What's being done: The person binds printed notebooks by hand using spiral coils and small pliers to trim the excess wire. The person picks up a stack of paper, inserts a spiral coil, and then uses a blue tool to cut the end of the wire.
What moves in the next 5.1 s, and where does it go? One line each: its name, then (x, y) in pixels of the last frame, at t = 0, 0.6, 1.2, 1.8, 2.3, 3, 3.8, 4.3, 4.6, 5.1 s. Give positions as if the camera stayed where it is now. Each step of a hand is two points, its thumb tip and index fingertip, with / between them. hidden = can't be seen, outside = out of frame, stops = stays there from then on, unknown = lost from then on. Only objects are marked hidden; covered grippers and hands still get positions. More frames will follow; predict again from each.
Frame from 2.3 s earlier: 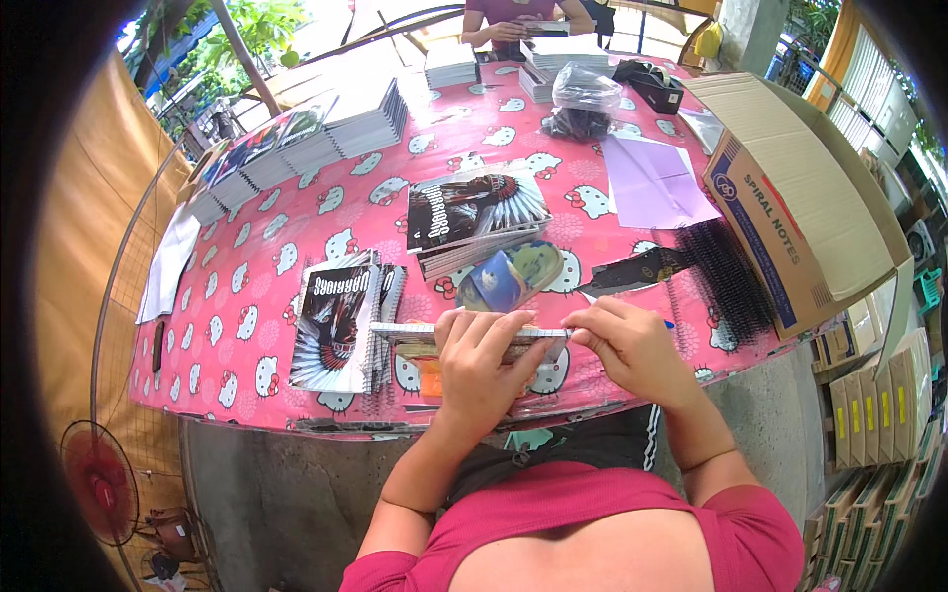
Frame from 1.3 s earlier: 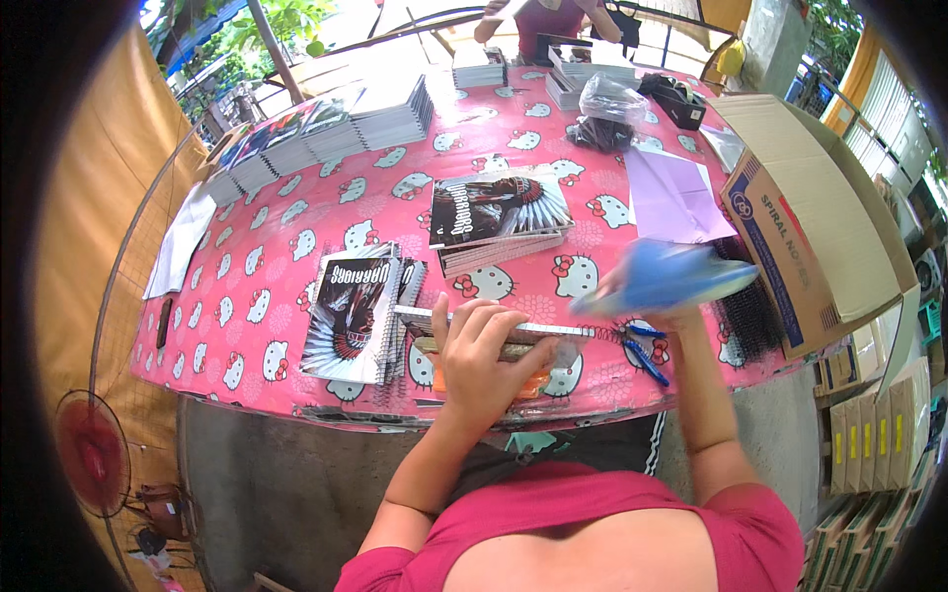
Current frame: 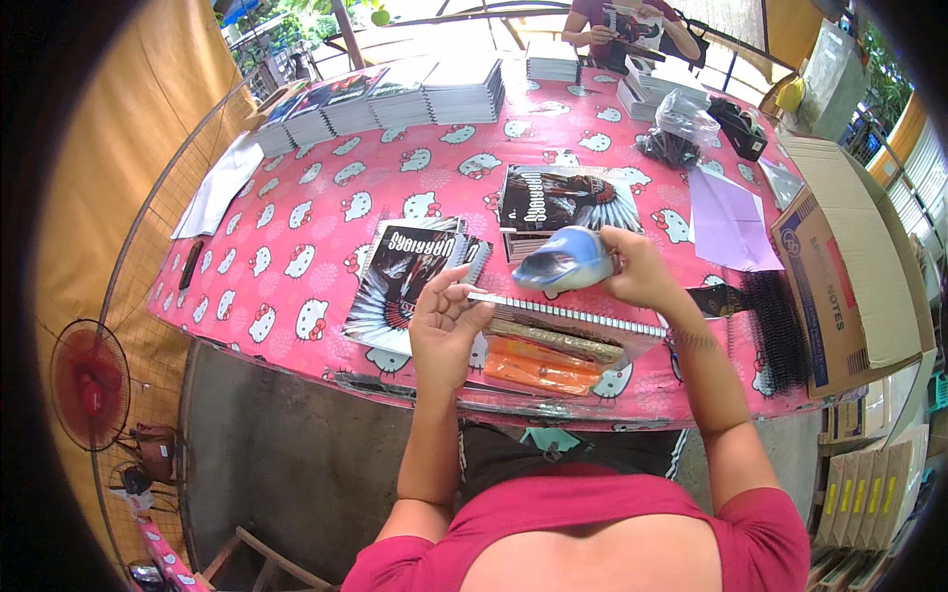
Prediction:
blue and green slipper: (566, 262) (575, 276) (589, 282) stops
blue-handled pliers: (675, 360) (675, 360) (669, 376) (616, 427) (675, 354) stops
Warriors notebook: (563, 324) (567, 322) (510, 318) (529, 315) (394, 281) (406, 278) stops
Warriors notebook: (569, 200) (569, 200) (569, 200) (569, 200) (569, 200) (622, 233) (544, 327) (576, 323) (582, 325) (572, 327)
black spiral coil: (610, 324) (586, 314) (592, 324) (605, 324) (441, 291) (446, 288) (455, 284) stops
black spiral coil: hidden hidden hidden hidden hidden hidden (678, 317) (689, 331) (688, 348) (668, 348)
left hand: (490, 305)/(468, 270) (473, 294)/(474, 276) (570, 391)/(565, 380) (566, 382)/(572, 378) (335, 305)/(331, 317) (496, 268)/(445, 221) (497, 316)/(418, 265) (628, 347)/(628, 318) (632, 343)/(629, 326) (623, 349)/(619, 329)
right hand: (607, 277)/(593, 250) (615, 297)/(611, 256) (649, 388)/(657, 353) (617, 414)/(591, 416) (647, 299)/(662, 285) (671, 266)/(688, 236) (656, 312)/(673, 295) (670, 347)/(671, 322) (663, 350)/(662, 334) (646, 355)/(657, 325)

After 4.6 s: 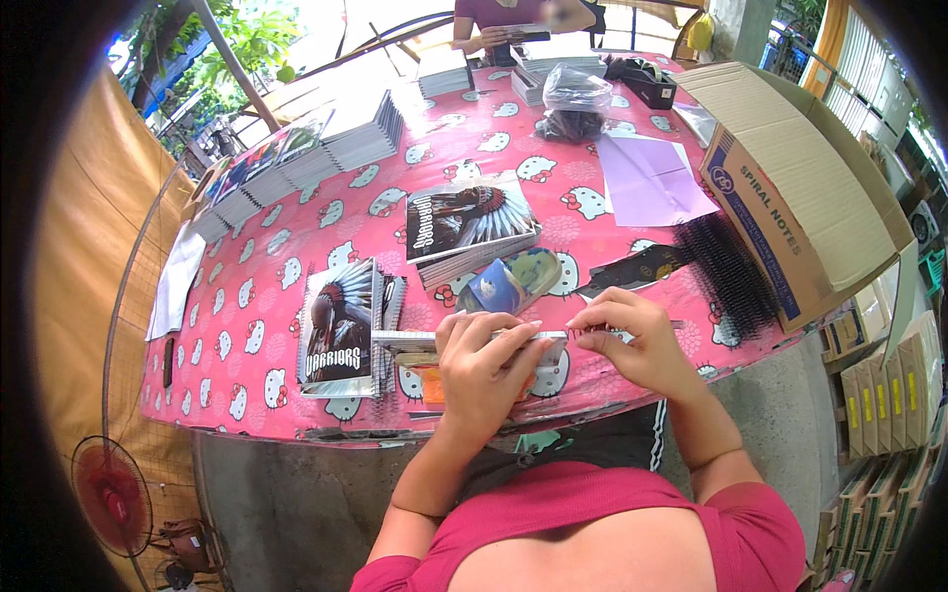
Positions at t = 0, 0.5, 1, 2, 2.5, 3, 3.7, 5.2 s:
blue and green slipper: (510, 283) (510, 283) (510, 283) (506, 274) (554, 292) (525, 278) (506, 268) (482, 300)
black spiral coil: (607, 330) (584, 336) (589, 333) (560, 344) (559, 341) (562, 320) (551, 321) (535, 332)
left hand: (543, 341)/(532, 326) (537, 349)/(523, 331) (537, 346)/(526, 330) (522, 358)/(503, 341) (526, 355)/(503, 339) (486, 345)/(458, 331) (464, 336)/(427, 321) (470, 348)/(430, 341)
right hand: (580, 339)/(574, 324) (561, 349)/(565, 316) (560, 336)/(560, 320) (535, 281)/(536, 257) (562, 308)/(554, 278) (546, 287)/(530, 258) (540, 293)/(531, 258) (492, 348)/(497, 338)

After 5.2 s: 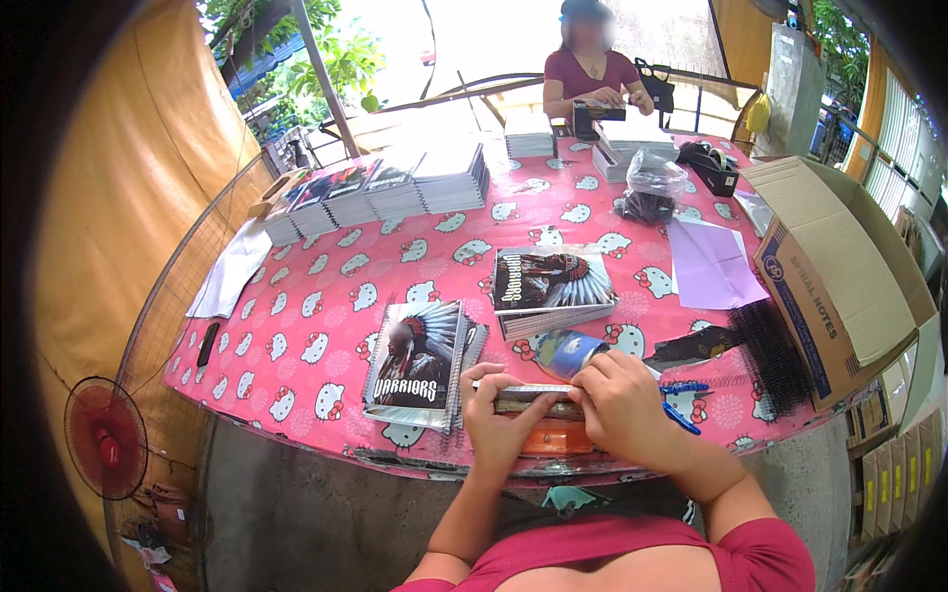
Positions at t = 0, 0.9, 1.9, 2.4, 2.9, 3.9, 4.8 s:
blue and green slipper: (575, 355) (580, 357) (606, 322) (541, 338) (576, 306) (648, 308) (648, 308)
blue-handled pliers: (678, 406) (678, 406) (678, 406) (678, 406) (678, 406) (595, 454) (671, 373)
Warriors notebook: (548, 395) (565, 393) (562, 394) (563, 391) (558, 396) (515, 392) (415, 359)
black spiral coil: (615, 389) (633, 382) (610, 386) (589, 384) (578, 388) (571, 390) (413, 328)
left hand: (552, 397)/(518, 385) (564, 395)/(530, 376) (519, 389)/(498, 370) (477, 390)/(473, 372) (479, 388)/(476, 377) (563, 432)/(554, 424) (341, 366)/(320, 369)
right hand: (576, 398)/(582, 390) (608, 373)/(619, 339) (597, 357)/(578, 328) (571, 354)/(557, 329) (611, 334)/(615, 311) (593, 467)/(595, 428) (669, 384)/(679, 364)

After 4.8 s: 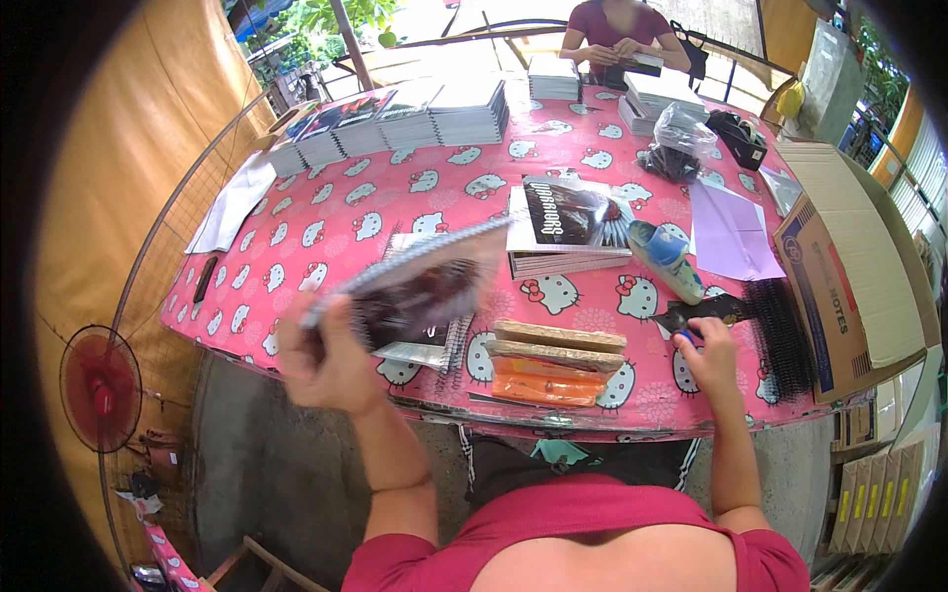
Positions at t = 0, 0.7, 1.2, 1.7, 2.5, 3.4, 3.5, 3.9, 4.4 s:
blue and green slipper: (665, 262) (706, 237) (725, 258) stops
blue-handled pliers: (684, 333) (695, 350) stops
Warriors notebook: (415, 290) (436, 281) stops
Warriors notebook: (572, 213) (572, 213) (572, 213) (572, 219) (581, 221) (659, 200) (702, 218) (611, 314) (558, 339)
black spiral coil: (415, 256) (465, 291) (476, 284) stops
left hand: (333, 295)/(310, 298) (455, 249)/(443, 227) (483, 464)/outside (423, 505)/(649, 583) outside (409, 371)/(301, 297) (474, 293)/(415, 237) (521, 326)/(504, 285) (491, 336)/(436, 291)
right hand: (676, 345)/(688, 326) (696, 265)/(711, 264) (612, 222)/(618, 227) (611, 225)/(621, 232) (604, 225)/(613, 229) (654, 232)/(672, 213) (667, 259)/(689, 234) (629, 364)/(629, 339) (692, 330)/(701, 313)

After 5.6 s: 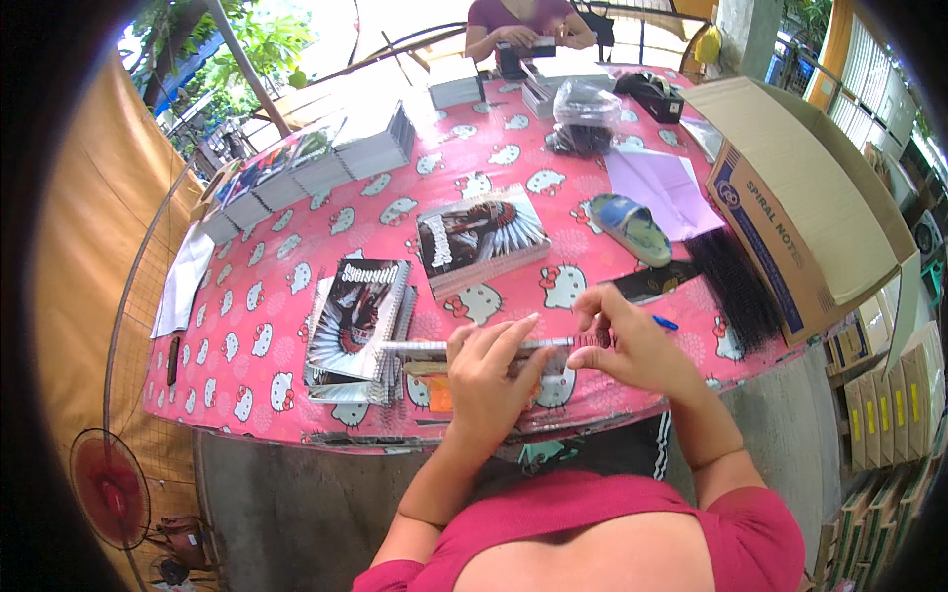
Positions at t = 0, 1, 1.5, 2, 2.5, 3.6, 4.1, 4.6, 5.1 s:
blue and green slipper: (630, 229) (620, 217) (611, 292) (558, 300) (459, 306) (532, 227) (574, 254) stops
blue-handled pliers: (661, 321) (661, 321) (661, 321) (661, 321) (661, 321) (661, 321) (623, 334) (505, 415) (570, 352)
Warriors notebook: (477, 352) (474, 359) (474, 354) (475, 352) (497, 348) (492, 350) (390, 340) (435, 345) (407, 314)
black spiral coil: (600, 340) (581, 356) (582, 347) (578, 351) (548, 346) (478, 347) (410, 335) (478, 350) (365, 307)
left hand: (545, 352)/(534, 331) (543, 366)/(529, 346) (538, 357)/(514, 349) (509, 356)/(479, 341) (463, 354)/(425, 338) (412, 355)/(399, 335) (420, 427)/(392, 438) (481, 396)/(470, 393) (336, 364)/(325, 389)
right hand: (576, 340)/(574, 325) (606, 248)/(625, 233) (598, 306)/(585, 276) (579, 302)/(568, 273) (534, 308)/(511, 276) (587, 246)/(590, 224) (631, 351)/(643, 318) (542, 428)/(528, 385) (576, 370)/(572, 341)

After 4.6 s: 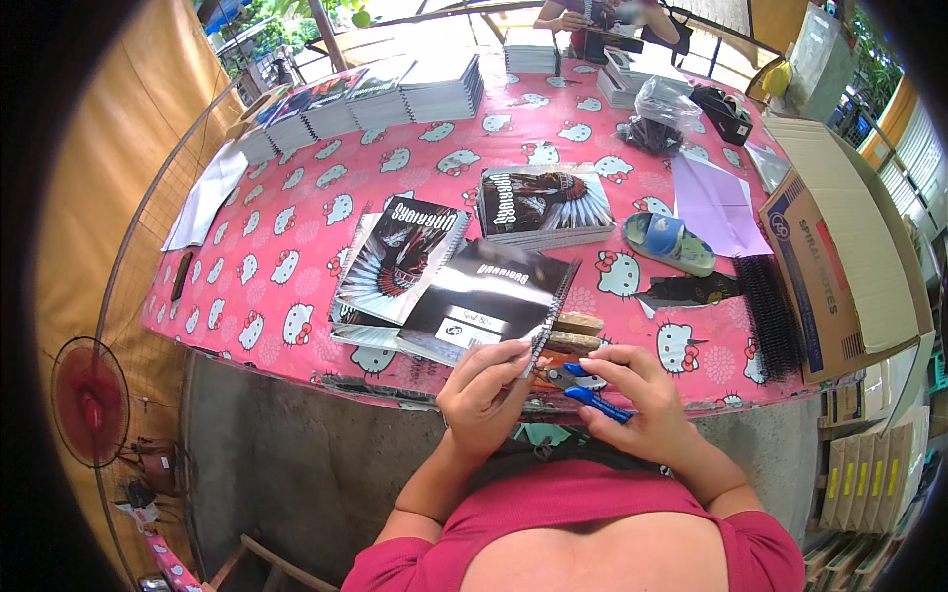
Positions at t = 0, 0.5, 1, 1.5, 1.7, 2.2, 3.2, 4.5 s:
blue-handled pliers: (582, 386) (631, 337) (655, 338) stops
Warriors notebook: (487, 303) (460, 266) (393, 266) (386, 272) (376, 277) stops
Warriors notebook: (545, 200) (545, 200) (545, 200) (555, 197) (570, 183) (561, 312) (543, 326) (532, 318)
black spiral coil: (552, 315) (433, 247) (433, 271) (432, 289) (433, 285) (436, 268) stops
black spiral coil: hidden hidden hidden hidden hidden hidden (758, 280) (639, 338)
left hand: (532, 365)/(525, 359) (381, 303)/(362, 329) (393, 237)/(362, 212) (466, 241)/(434, 195) (464, 224)/(413, 184) (473, 307)/(466, 283) (568, 342)/(507, 283) (612, 341)/(600, 331)
right hand: (588, 409)/(588, 361) (627, 357)/(626, 328) (644, 307)/(661, 286) (606, 204)/(624, 206) (623, 198)/(634, 191) (620, 332)/(622, 313) (734, 275)/(745, 269) (627, 342)/(623, 321)

